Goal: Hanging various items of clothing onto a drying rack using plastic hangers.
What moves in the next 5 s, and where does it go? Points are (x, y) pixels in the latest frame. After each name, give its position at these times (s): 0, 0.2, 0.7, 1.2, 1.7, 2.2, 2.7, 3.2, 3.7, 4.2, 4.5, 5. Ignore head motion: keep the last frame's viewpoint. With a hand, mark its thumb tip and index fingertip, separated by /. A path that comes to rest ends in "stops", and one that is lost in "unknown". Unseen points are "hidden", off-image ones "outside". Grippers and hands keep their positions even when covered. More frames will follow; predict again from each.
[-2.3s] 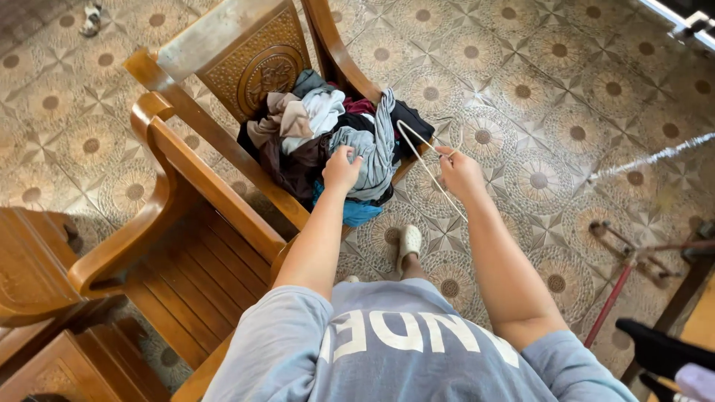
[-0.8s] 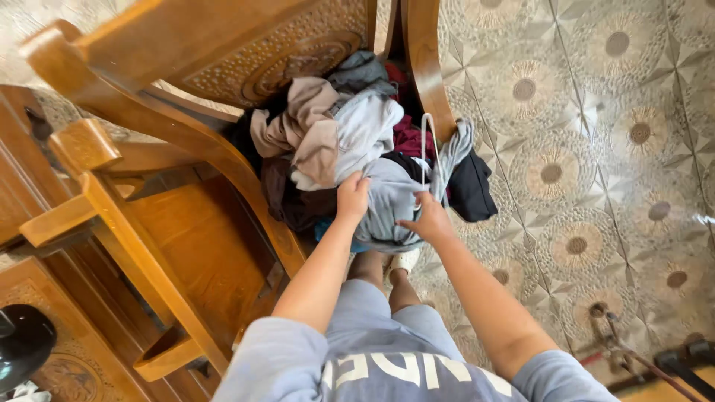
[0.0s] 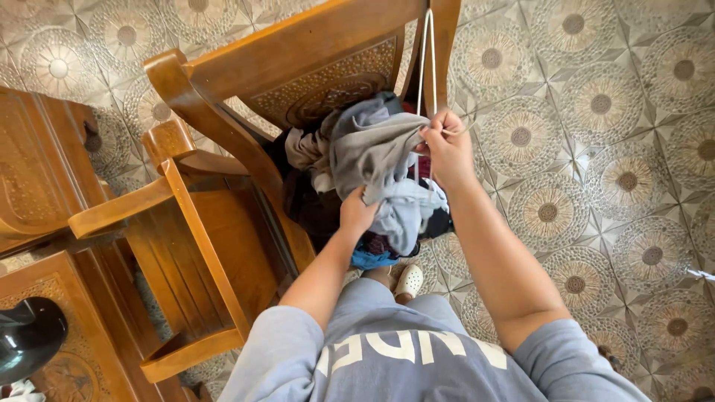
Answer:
grey Jeep hoodie: (382, 168) (392, 164) (492, 104) (491, 170) (574, 226) (535, 221) (544, 193) (569, 219) (594, 211) (596, 200) (588, 220) (575, 175)
white clothes hanger: (428, 95) (422, 86) outside outside outside (600, 172) (705, 57) outside outside outside outside outside
left hand: (381, 203)/(368, 189) (367, 153)/(373, 150) (428, 3)/outside (275, 40)/(277, 33) (526, 168)/(546, 121) (591, 132)/(551, 82) (538, 88)/(505, 83) (541, 57)/(544, 62) (680, 59)/(681, 48) outside (670, 19)/outside outside
right hand: (423, 127)/(435, 132) (421, 174)/(442, 152) (503, 142)/(508, 115) outside (686, 74)/outside (575, 180)/(591, 170) (623, 196)/(658, 184) outside outside outside/(714, 216) outside outside/(676, 167)

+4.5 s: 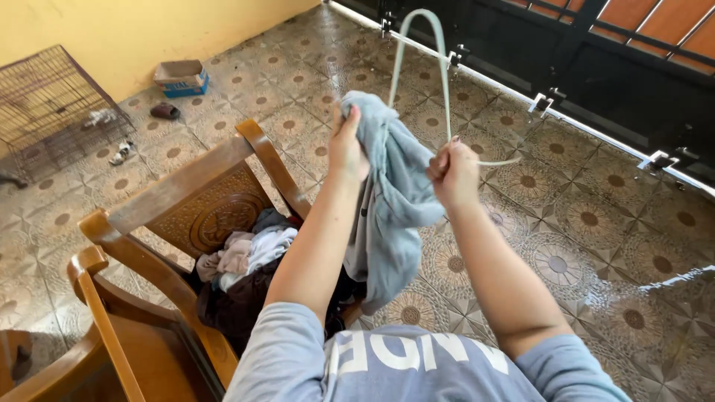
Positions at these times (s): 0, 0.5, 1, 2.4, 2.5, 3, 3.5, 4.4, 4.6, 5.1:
grey Jeep hoodie: (391, 195) (373, 181) (360, 151) (423, 190) (429, 191) (498, 193) (523, 201) (701, 243) outside outside
white clothes hanger: (430, 95) (392, 85) (373, 65) (481, 125) (493, 125) (521, 103) (595, 135) outside outside outside
left hand: (361, 105)/(354, 95) (339, 101)/(335, 94) (310, 66)/(311, 57) (447, 126)/(443, 143) (453, 131)/(453, 144) (479, 113)/(471, 122) (566, 135)/(561, 124) outside outside outside
right hand: (458, 133)/(447, 163) (419, 121)/(407, 154) (379, 141)/(367, 163) (472, 133)/(481, 135) (479, 141)/(492, 138) (630, 276)/(650, 274) (624, 239)/(667, 234) outside outside outside

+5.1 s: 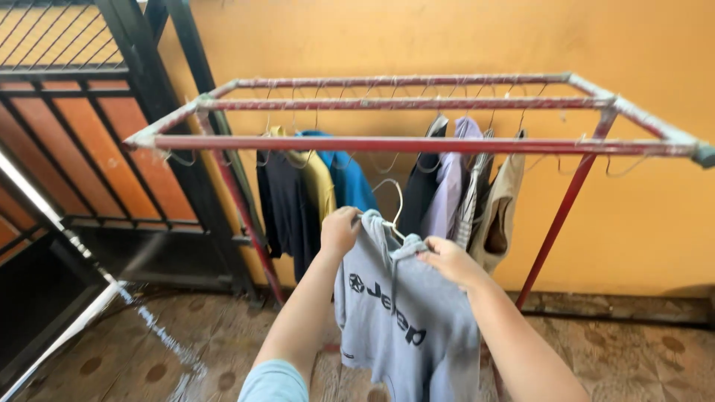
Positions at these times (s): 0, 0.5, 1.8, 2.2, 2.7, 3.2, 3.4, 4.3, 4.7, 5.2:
grey Jeep hoodie: (402, 313) (426, 249) (382, 177) (381, 175) (394, 168) (394, 168) (394, 168) hidden hidden hidden
white clothes hanger: (392, 226) (415, 164) (371, 104) (372, 102) (376, 99) (376, 99) (376, 99) hidden hidden hidden
left hand: (360, 222)/(363, 214) (394, 184)/(381, 171) (385, 144)/(375, 124) (396, 149)/(369, 122) (419, 144)/(403, 128) (452, 177)/(432, 158) (476, 191)/(458, 168) outside unknown
right hand: (418, 258)/(418, 258) (422, 214)/(425, 206) (383, 160)/(386, 158) (385, 158)/(391, 148) (408, 162)/(421, 140) (444, 191)/(463, 170) (472, 203)/(491, 180) outside outside outside

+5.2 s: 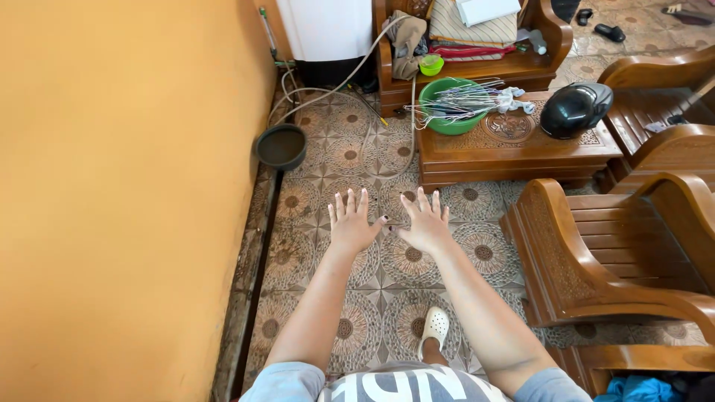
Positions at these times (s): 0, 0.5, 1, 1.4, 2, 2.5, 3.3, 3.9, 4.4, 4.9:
white clothes hanger: hidden hidden hidden hidden hidden hidden (452, 100) (442, 110) (439, 114) (442, 103)
left hand: (385, 219)/(363, 192) (440, 144)/(419, 126) (448, 95)/(431, 84) (429, 45)/(418, 34) (430, 70)/(420, 64) (435, 89)/(426, 88) (437, 95)/(428, 83) (409, 102)/(405, 98) (406, 121)/(403, 121) (413, 100)/(413, 94)
right hand: (394, 228)/(403, 197) (436, 155)/(444, 133) (447, 118)/(453, 99) (424, 68)/(435, 52) (435, 94)/(444, 89) (450, 136)/(457, 130) (462, 98)/(464, 103) (453, 108)/(451, 113) (448, 108)/(449, 114) (458, 107)/(455, 117)

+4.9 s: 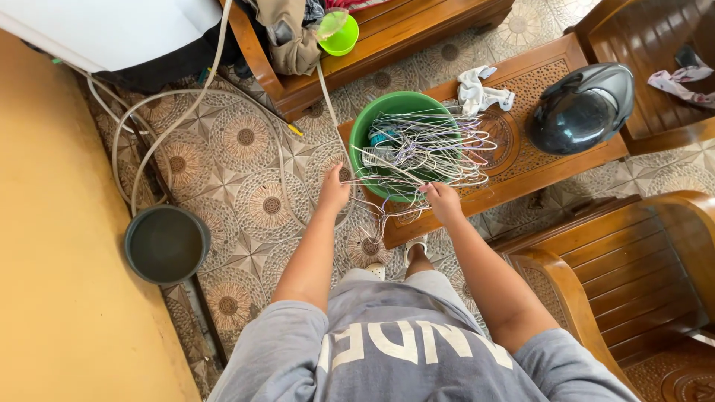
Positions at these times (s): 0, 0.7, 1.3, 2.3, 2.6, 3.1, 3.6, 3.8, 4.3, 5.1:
white clothes hanger: (397, 176) (433, 185) outside outside outside outside outside outside outside outside
left hand: (348, 183)/(341, 163) (400, 178)/(398, 174) outside outside outside outside outside outside outside outside
right hand: (426, 187)/(424, 197) (502, 188)/(499, 191) outside outside outside outside outside outside outside outside

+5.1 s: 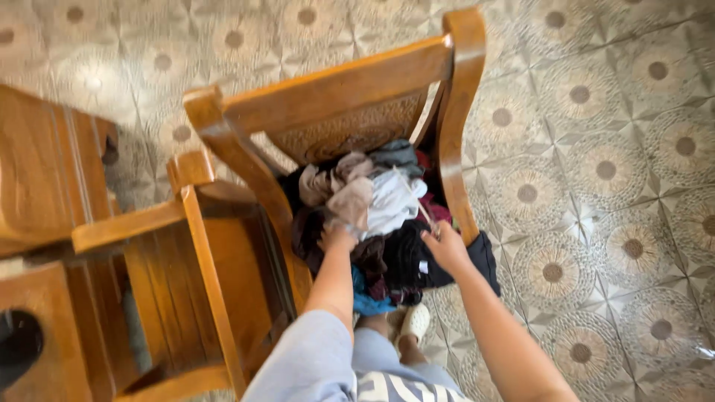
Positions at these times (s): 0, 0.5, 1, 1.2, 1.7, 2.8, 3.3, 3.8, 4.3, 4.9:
white clothes hanger: (428, 220) (422, 219) (471, 170) (488, 173) outside outside outside outside outside outside
grey garment with pale lining: (389, 199) (387, 204) (459, 263) (471, 278) (544, 191) (552, 210) (551, 248) (540, 259) (539, 270) (529, 218)
left hand: (357, 237)/(341, 221) (335, 211)/(333, 203) (507, 237)/(487, 239) (524, 238)/(478, 241) (380, 200)/(392, 201) (439, 188)/(416, 178) (544, 97)/(547, 122) (681, 220)/(632, 179) outside/(665, 201) outside/(664, 99)
right hand: (422, 233)/(433, 236) (422, 250)/(436, 249) (481, 223)/(473, 203) (510, 229)/(519, 218) outside outside outside outside outside (703, 219)/(660, 206)

